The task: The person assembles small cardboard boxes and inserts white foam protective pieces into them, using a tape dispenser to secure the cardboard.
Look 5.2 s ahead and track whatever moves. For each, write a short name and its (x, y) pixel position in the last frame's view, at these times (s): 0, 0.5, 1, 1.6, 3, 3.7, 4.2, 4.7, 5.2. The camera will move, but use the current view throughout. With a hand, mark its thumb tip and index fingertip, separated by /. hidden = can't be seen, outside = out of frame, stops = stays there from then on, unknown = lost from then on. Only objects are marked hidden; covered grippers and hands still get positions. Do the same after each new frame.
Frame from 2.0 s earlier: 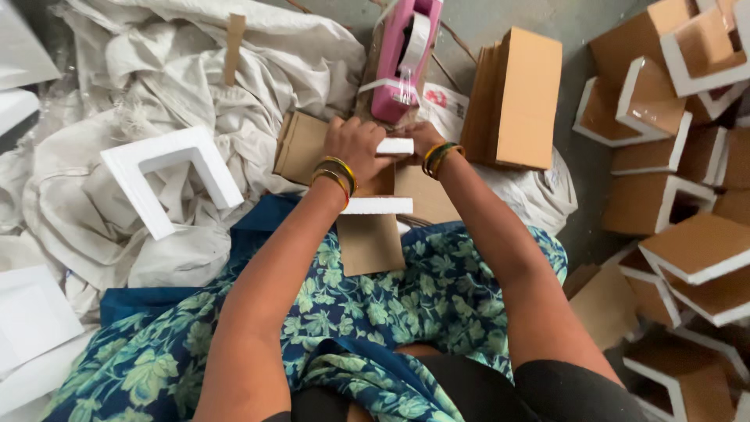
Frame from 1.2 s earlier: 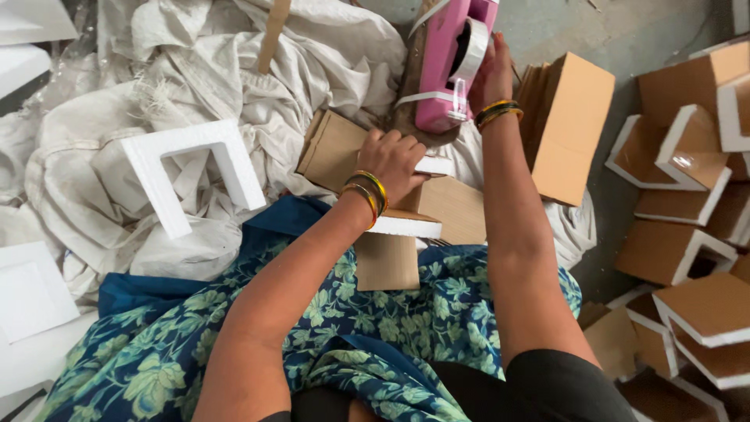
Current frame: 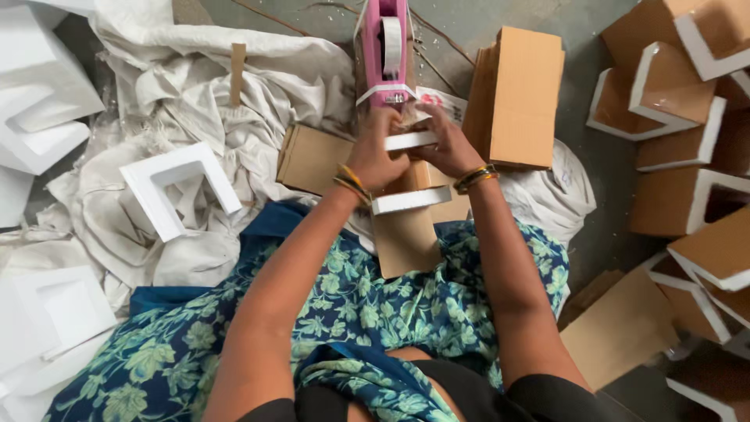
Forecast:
white foam U-piece covered with cardboard: (409, 175) (397, 176) (399, 177) (401, 179) (404, 184) (394, 182) stops
left hand: (407, 153)/(398, 121) (375, 108)/(363, 74) (396, 161)/(396, 137) (397, 164)/(398, 139) (401, 169)/(405, 144) (387, 126)/(376, 99) (392, 88)/(383, 94) (378, 164)/(356, 128) (372, 166)/(361, 132)
right hand: (414, 150)/(417, 107) (413, 156)/(420, 103) (458, 125)/(458, 85) (440, 124)/(434, 132) (422, 166)/(418, 144) (403, 165)/(404, 141) stops

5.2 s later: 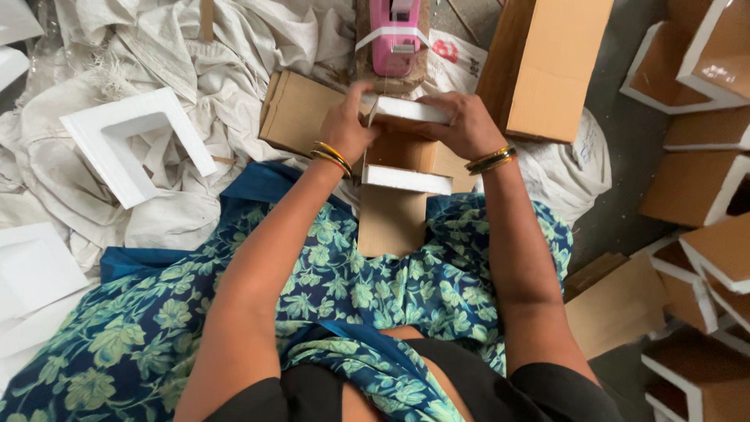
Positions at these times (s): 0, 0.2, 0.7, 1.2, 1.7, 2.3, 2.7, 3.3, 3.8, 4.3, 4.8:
white foam U-piece covered with cardboard: (403, 149) (404, 144) (408, 147) (409, 141) (400, 151) (407, 164) (394, 177) (388, 143) (388, 138) (387, 137) (397, 128)
left hand: (383, 125)/(372, 84) (395, 116)/(381, 92) (407, 95)/(396, 94) (371, 101)/(370, 98) (374, 141)/(367, 129) (401, 149)/(369, 134) (384, 156)/(388, 136) (365, 104)/(362, 98) (370, 96)/(367, 92) (365, 13)/(361, 30) (395, 97)/(395, 90)
right hand: (423, 129)/(422, 100) (426, 126)/(421, 98) (426, 125)/(424, 100) (424, 128)/(430, 100) (443, 151)/(442, 122) (424, 145)/(423, 125) (410, 161)/(422, 108) (407, 132)/(397, 120) (414, 125)/(407, 90) (413, 122)/(406, 91) (417, 108)/(416, 80)

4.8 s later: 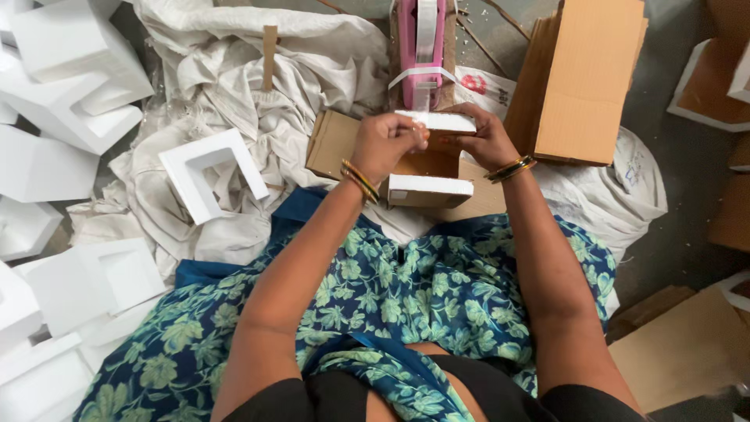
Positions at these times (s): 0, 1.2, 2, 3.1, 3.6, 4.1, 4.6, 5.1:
white foam U-piece covered with cardboard: (430, 159) (428, 176) (436, 166) (416, 182) (410, 174) (414, 172) (406, 168) (411, 184)
left hand: (424, 132)/(424, 127) (417, 107)/(414, 113) (404, 123)/(398, 111) (421, 167)/(400, 98) (405, 133)/(408, 130) (408, 131)/(409, 127) (428, 145)/(411, 132) (417, 159)/(411, 145)
right hand: (447, 141)/(444, 117) (452, 158)/(446, 133) (460, 150)/(449, 126) (435, 163)/(425, 137) (448, 82)/(448, 75) (436, 163)/(435, 160) (436, 156)/(441, 166) (436, 111)/(433, 116)

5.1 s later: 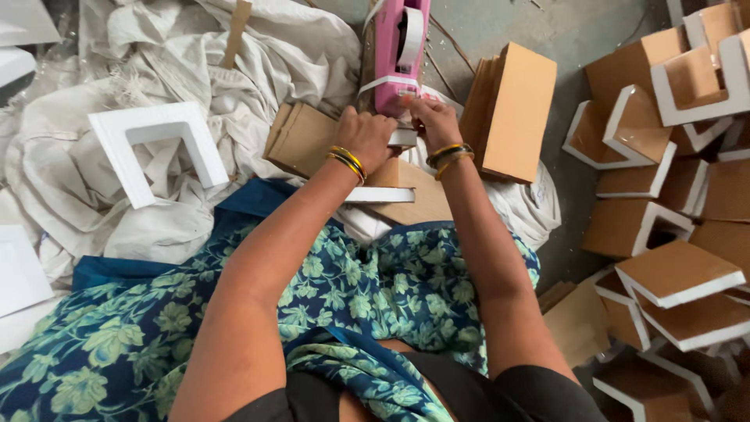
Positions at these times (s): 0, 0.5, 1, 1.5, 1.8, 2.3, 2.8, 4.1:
white foam U-piece covered with cardboard: (383, 171) (392, 160) (386, 158) (385, 155) (398, 151) (407, 151) (408, 147) (407, 155)
left hand: (391, 146)/(387, 132) (397, 143)/(396, 118) (383, 134)/(388, 118) (365, 174)/(335, 129) (401, 134)/(385, 84) (386, 130)/(394, 102) (406, 121)/(402, 110) (399, 141)/(394, 119)
right hand: (411, 102)/(406, 107) (400, 114)/(397, 117) (399, 140)/(390, 119) (414, 142)/(412, 112) (415, 138)/(413, 108) (414, 63)/(413, 72) (407, 146)/(403, 152) (376, 169)/(371, 166)

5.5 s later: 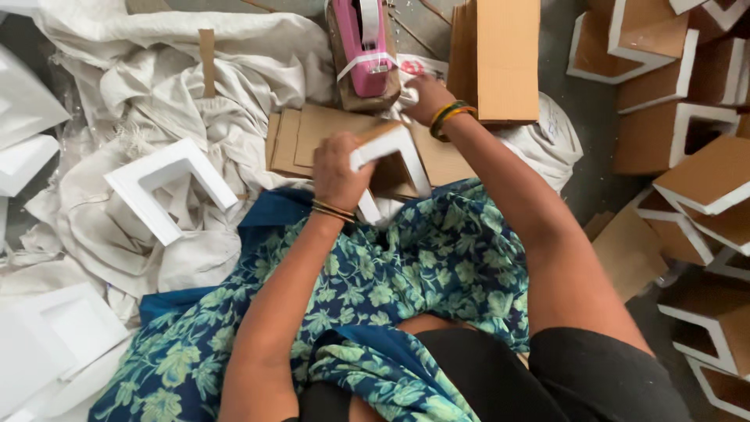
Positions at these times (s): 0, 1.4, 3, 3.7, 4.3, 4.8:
white foam U-piece covered with cardboard: (387, 166) (371, 156) hidden hidden hidden hidden
white foam U-piece: (165, 175) (165, 175) (165, 175) (306, 199) (385, 150) (396, 148)
long tan cardboard strip: (375, 141) (375, 141) (375, 141) (416, 140) (439, 144) (438, 150)
left hand: (372, 158)/(357, 137) (311, 114)/(339, 128) (241, 195)/(172, 142) (287, 173)/(260, 151) (367, 110)/(346, 91) (371, 111)/(352, 93)
right hand: (399, 112)/(402, 80) (363, 148)/(360, 159) (478, 147)/(478, 133) (494, 139)/(493, 137) (492, 141)/(497, 129) (462, 134)/(464, 120)

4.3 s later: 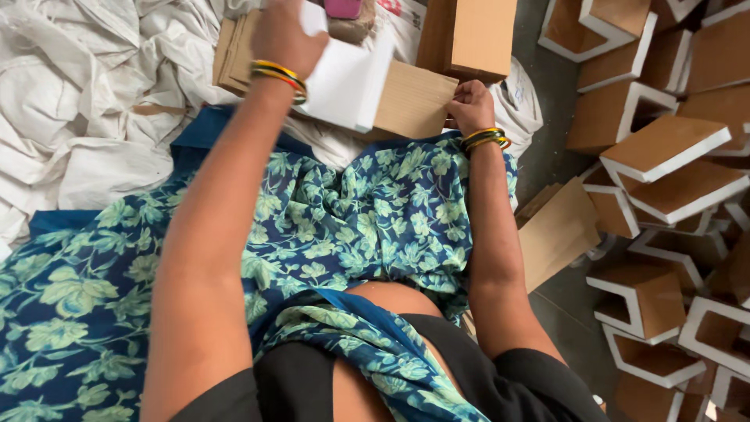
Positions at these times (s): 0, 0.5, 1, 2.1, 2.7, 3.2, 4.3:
white foam U-piece: (340, 73) (352, 75) (350, 47) (311, 74) (335, 74) (321, 80) (289, 73)
long tan cardboard strip: (396, 94) (394, 97) (277, 58) (313, 32) (378, 155) (372, 154) (367, 162)
orange-brown cardboard liner: (483, 32) (483, 32) (483, 32) (483, 32) outside outside (289, 79)
left hand: (324, 32)/(302, 2) (328, 36)/(308, 8) (276, 98)/(304, 126) (315, 76)/(299, 36) (319, 82)/(291, 44) (315, 82)/(296, 55) (322, 76)/(293, 48)
right hand: (448, 102)/(455, 91) (421, 85)/(426, 71) (394, 76)/(398, 55) (358, 110)/(386, 82) (441, 29)/outside (421, 60)/outside (340, 138)/(337, 100)

